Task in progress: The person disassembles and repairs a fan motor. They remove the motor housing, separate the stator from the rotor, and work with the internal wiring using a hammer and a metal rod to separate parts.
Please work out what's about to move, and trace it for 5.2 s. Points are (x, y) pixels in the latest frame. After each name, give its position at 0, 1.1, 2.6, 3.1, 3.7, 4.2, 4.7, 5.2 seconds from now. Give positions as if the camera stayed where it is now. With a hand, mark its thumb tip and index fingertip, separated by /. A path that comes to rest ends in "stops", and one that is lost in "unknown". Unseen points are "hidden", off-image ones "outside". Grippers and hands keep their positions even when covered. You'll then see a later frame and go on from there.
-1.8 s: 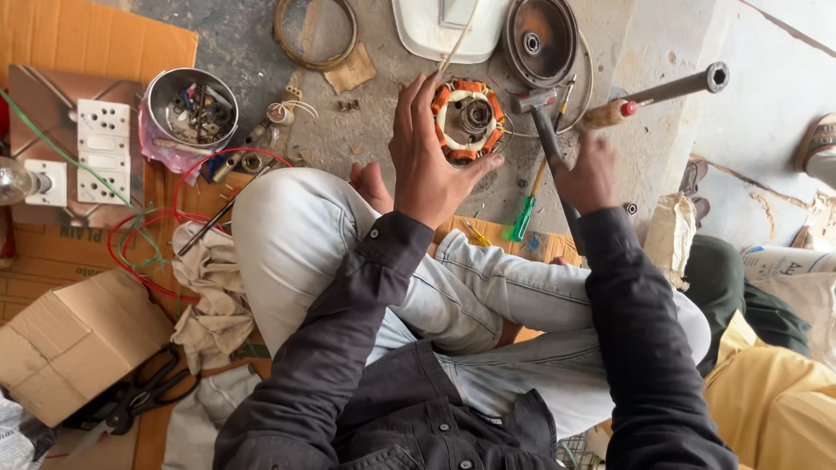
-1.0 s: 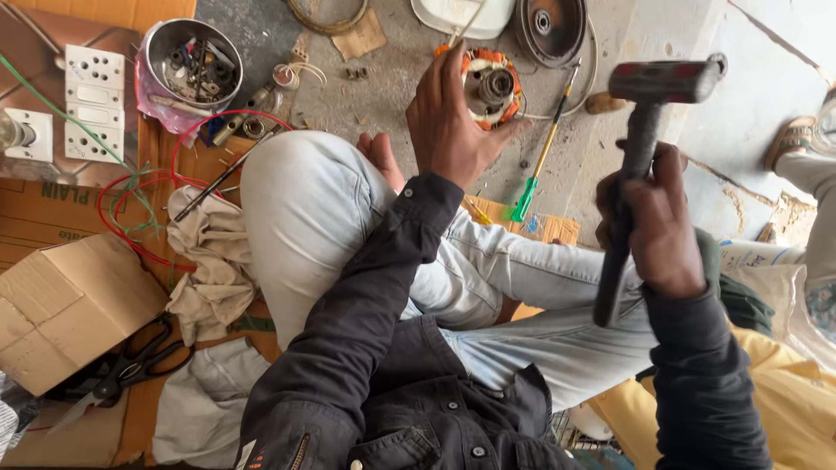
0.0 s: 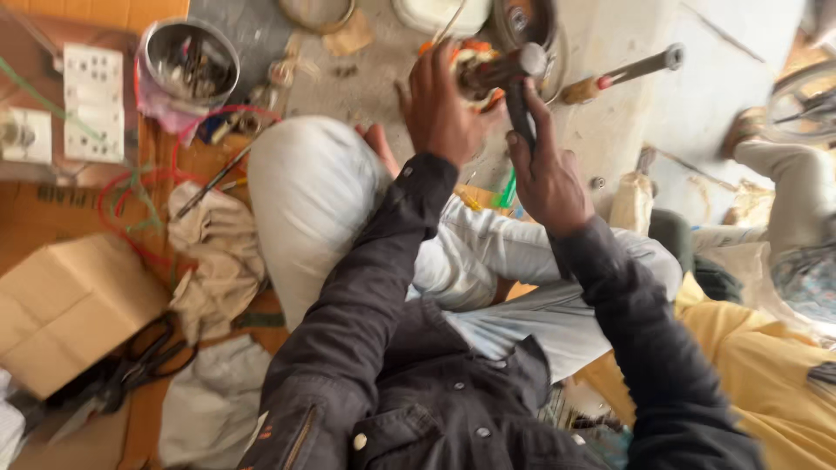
hammer with dark handle: (520, 104) (732, 190) (526, 116) (635, 146) (542, 100) (530, 125) (557, 179) (526, 192)
copper-wound stator with shaft: (470, 76) (467, 90) (484, 77) (484, 104) (483, 93) (464, 103) (470, 104) (482, 99)
left hand: (503, 111)/(454, 49) (493, 118)/(443, 60) (505, 115)/(457, 54) (509, 117)/(481, 64) (508, 130)/(454, 32) (501, 118)/(443, 38) (495, 131)/(481, 80) (478, 128)/(476, 47)
right hand: (537, 143)/(553, 99) (611, 173)/(635, 124) (526, 166)/(543, 119) (612, 165)/(658, 97) (541, 151)/(556, 90) (525, 146)/(553, 83) (544, 175)/(560, 148) (506, 167)/(541, 130)

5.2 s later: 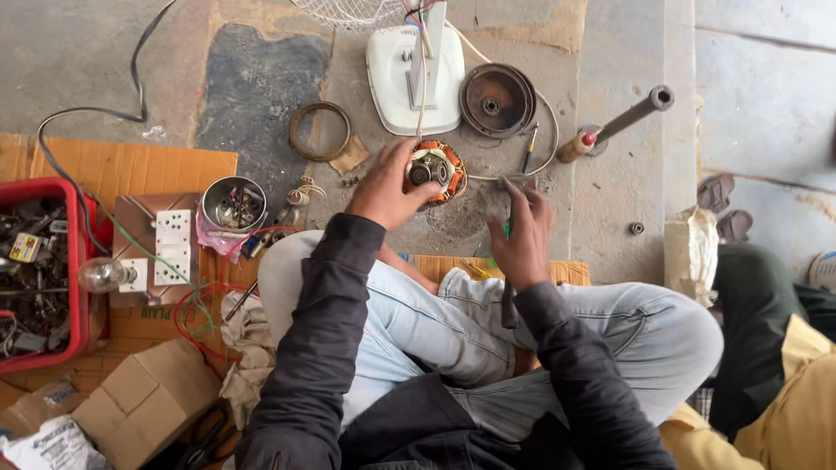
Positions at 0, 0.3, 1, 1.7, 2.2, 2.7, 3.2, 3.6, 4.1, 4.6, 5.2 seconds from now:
hammer with dark handle: (503, 242) (517, 213) stops
copper-wound stator with shaft: (434, 172) (431, 163) (435, 153) (451, 140) (438, 144) (432, 136) (433, 159) (432, 161) (442, 155) stops
small steel ball bearing: (419, 174) (423, 168) (460, 152) (498, 136) stops
small steel ball bearing: (439, 171) (446, 164) (520, 152) (512, 138) stops
left hand: (438, 196)/(417, 134) (430, 180)/(417, 146) (418, 151)/(420, 120) (486, 162)/(434, 81) (464, 176)/(430, 96) (398, 146)/(397, 91) (357, 147)/(375, 140) (352, 149)/(368, 142) (409, 194)/(399, 152) (421, 190)/(414, 184) (416, 164)/(414, 144)
right hand: (487, 220)/(509, 181) (439, 178)/(444, 120) (526, 120)/(514, 126) (533, 132)/(508, 134) (527, 145)/(521, 142) (469, 126)/(465, 104) (439, 149)/(441, 135) (445, 158)/(448, 122) (458, 208)/(459, 184) (435, 184)/(437, 169) (432, 179)/(430, 165)

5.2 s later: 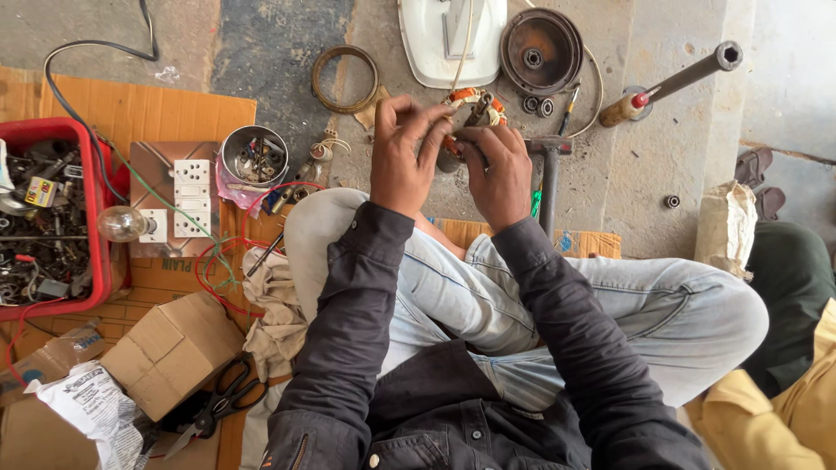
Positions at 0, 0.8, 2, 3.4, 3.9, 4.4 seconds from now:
left hand: (448, 126)/(448, 102) (488, 132)/(484, 120) (456, 98)/(461, 77) (460, 165)/(426, 153) (475, 297)/(468, 273) (149, 319)/(123, 309)
right hand: (464, 143)/(463, 128) (472, 146)/(483, 125) (479, 76)/(482, 63) (532, 171)/(535, 153) (551, 190)/(555, 176) (565, 203)/(578, 187)

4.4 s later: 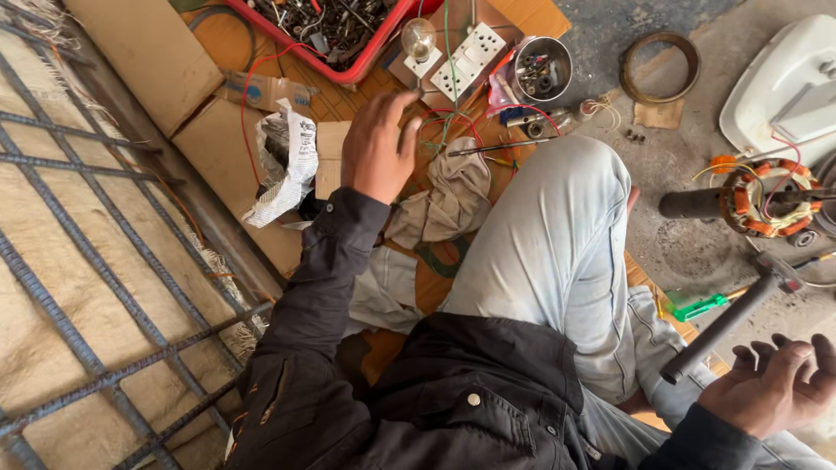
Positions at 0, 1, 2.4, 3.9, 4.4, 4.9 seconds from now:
red test wire with orange plug: (451, 131) (189, 62) (435, 137) (491, 355) (525, 326) (529, 260)
thin green wire: (452, 91) (315, 198) (622, 185) hidden hidden (301, 163)
left hand: (420, 120)/(417, 96) (220, 34)/outside outside unknown
right hand: (804, 350)/(824, 348) (770, 369)/(784, 368) (799, 280)/(812, 271) outside (726, 384)/(682, 377) (701, 316)/(681, 312)

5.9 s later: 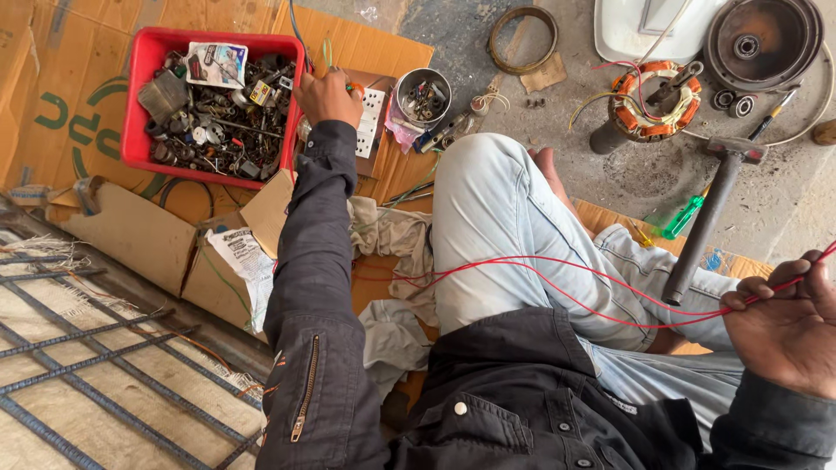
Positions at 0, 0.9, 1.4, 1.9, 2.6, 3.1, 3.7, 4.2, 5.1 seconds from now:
red test wire with orange plug: (522, 261) (516, 263) (467, 239) (479, 244) (523, 245) (517, 251) (519, 255) (514, 260) (511, 257)
left hand: (358, 94)/(348, 85) (490, 177)/(492, 168) (637, 244)/(633, 232) (562, 198)/(571, 179) (536, 95)/(528, 93) (534, 103)/(528, 99) (541, 105)/(539, 99) (563, 138)/(560, 130) (562, 130)/(557, 122)
right hand: (822, 275)/(810, 280) (693, 264)/(685, 256) (646, 239)/(621, 223) (656, 231)/(641, 228) (639, 209)/(643, 203) (606, 201)/(609, 196) (613, 202)/(616, 194) stops

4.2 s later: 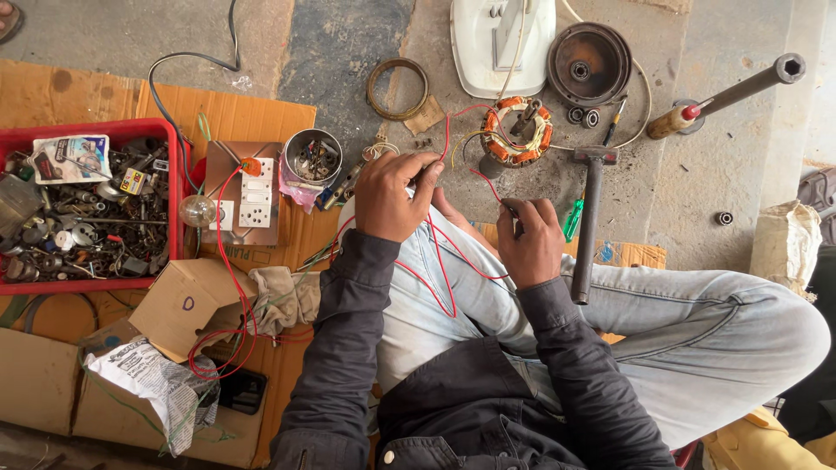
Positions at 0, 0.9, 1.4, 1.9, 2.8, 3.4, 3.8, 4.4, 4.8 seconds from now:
red test wire with orange plug: (428, 285) (425, 283) (426, 281) (428, 283) (429, 226) (402, 233) (415, 228) stops
left hand: (440, 165)/(436, 158) (439, 158)/(433, 151) (440, 161)/(436, 151) (444, 158)/(438, 149) (434, 176)/(428, 167) (322, 143)/(338, 145) (350, 144)/(351, 131) (348, 137)/(351, 123) (343, 138)/(346, 123)
right hand: (504, 208)/(506, 203) (505, 214)/(506, 205) (497, 227)/(499, 224) (495, 223)/(497, 220) (536, 195)/(544, 200) (543, 214)/(549, 214) (538, 212)/(543, 212) (543, 197)/(550, 198) (542, 195)/(550, 191)

